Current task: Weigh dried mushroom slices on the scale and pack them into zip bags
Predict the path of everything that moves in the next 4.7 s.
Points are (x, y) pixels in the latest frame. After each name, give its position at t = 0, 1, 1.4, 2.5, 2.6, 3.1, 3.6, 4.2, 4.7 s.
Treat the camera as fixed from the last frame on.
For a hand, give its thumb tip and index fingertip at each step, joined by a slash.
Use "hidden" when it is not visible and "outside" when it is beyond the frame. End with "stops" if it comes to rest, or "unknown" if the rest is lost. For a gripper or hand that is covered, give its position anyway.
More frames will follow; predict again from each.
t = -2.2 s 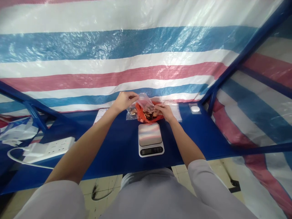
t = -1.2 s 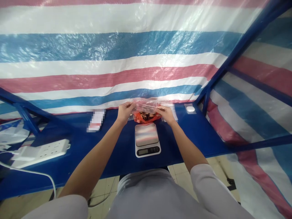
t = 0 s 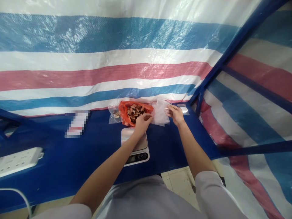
left hand: (154, 118)/(153, 117) (163, 127)/(165, 123) (164, 128)/(164, 123) (165, 126)/(164, 121) (166, 128)/(165, 122) (141, 130)/(142, 122) (115, 131)/(115, 123) (118, 132)/(117, 125) (119, 120)/(121, 113)
right hand: (167, 104)/(168, 107) (167, 105)/(167, 104) (160, 114)/(158, 110) (161, 111)/(159, 108) (162, 112)/(160, 108) (158, 125)/(156, 120) (152, 129)/(151, 123) stops

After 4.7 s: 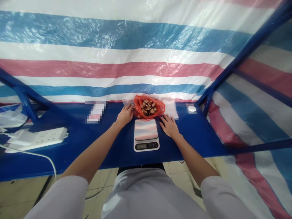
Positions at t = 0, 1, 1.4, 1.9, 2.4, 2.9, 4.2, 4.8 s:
clear zip bag: (128, 103) (125, 105) (126, 109) (141, 117) (140, 120) (142, 121) (137, 123) (137, 122)
left hand: (132, 111)/(134, 105) (125, 109)/(125, 105) (125, 110)/(123, 105) (136, 119)/(137, 115) (132, 117)/(131, 115) (142, 117)/(142, 117) (141, 113)/(139, 115) (138, 114)/(137, 116)
right hand: (160, 123)/(159, 117) (163, 121)/(161, 117) (164, 117)/(161, 113) (149, 114)/(148, 110) (148, 116)/(148, 113) (145, 116)/(144, 113) (140, 114)/(143, 113) (139, 115)/(139, 115)

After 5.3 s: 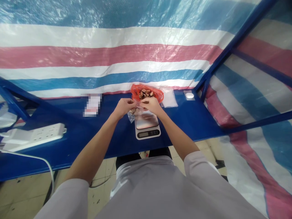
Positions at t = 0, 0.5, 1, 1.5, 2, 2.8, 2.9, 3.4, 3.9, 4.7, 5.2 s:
clear zip bag: (136, 111) (135, 110) (137, 104) (137, 96) (140, 88) (148, 86) (148, 87) (146, 88) (145, 89) (146, 87) (146, 86)
left hand: (137, 104)/(135, 107) (131, 106)/(127, 108) (136, 112)/(138, 105) (137, 101)/(134, 99) (139, 90)/(137, 88) (146, 87)/(144, 84) (145, 85)/(143, 85) (142, 81)/(139, 85) (139, 84)/(138, 86) (143, 79)/(140, 83) (144, 77)/(140, 82)
right hand: (140, 105)/(139, 106) (142, 102)/(140, 104) (141, 98)/(139, 98) (149, 90)/(148, 89) (151, 86)/(150, 89) (155, 86)/(153, 90) (155, 88)/(154, 91) (152, 91)/(151, 92) stops

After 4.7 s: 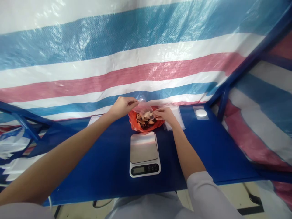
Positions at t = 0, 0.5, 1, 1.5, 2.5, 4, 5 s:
left hand: (138, 103)/(136, 106) (139, 101)/(137, 105) (137, 104)/(137, 106) (140, 101)/(139, 105) (136, 103)/(137, 105) (137, 105)/(139, 107) (131, 105)/(133, 107)

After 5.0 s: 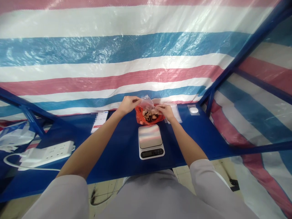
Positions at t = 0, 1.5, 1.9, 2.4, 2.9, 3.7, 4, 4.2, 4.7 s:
clear zip bag: (147, 104) (155, 118) (165, 116) (173, 114) (172, 111) stops
left hand: (141, 101)/(142, 103) (152, 113)/(151, 113) (161, 115)/(160, 114) (171, 116)/(169, 116) (176, 124)/(176, 121) (175, 126)/(174, 122) (176, 128)/(174, 122) (176, 127)/(173, 121) (177, 128)/(176, 122)
right hand: (155, 107)/(155, 108) (165, 115)/(164, 114) (173, 112)/(173, 110) (177, 106)/(178, 106) (173, 104)/(172, 103) (172, 111)/(169, 109) (170, 113)/(168, 110) (170, 113)/(167, 109) (173, 114)/(171, 110)

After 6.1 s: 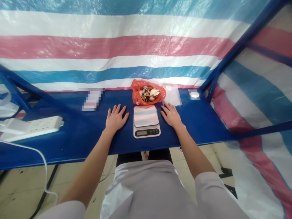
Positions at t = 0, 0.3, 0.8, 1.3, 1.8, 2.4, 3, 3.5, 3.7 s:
clear zip bag: (173, 96) (173, 96) (173, 96) (173, 96) (173, 96) (173, 96) (170, 96) (173, 94) (166, 91)
left hand: (127, 113)/(125, 106) (127, 114)/(124, 107) (127, 114)/(125, 106) (125, 111)/(124, 106) (129, 106)/(127, 100) (129, 106)/(127, 100) (128, 106)/(127, 101) (129, 100)/(131, 98) (140, 99)/(142, 98)
right hand: (161, 112)/(161, 106) (161, 112)/(161, 106) (161, 111)/(160, 106) (165, 108)/(163, 104) (166, 105)/(166, 100) (167, 104)/(165, 101) (176, 96)/(173, 96) (178, 86)/(173, 87) (171, 82)/(166, 84)

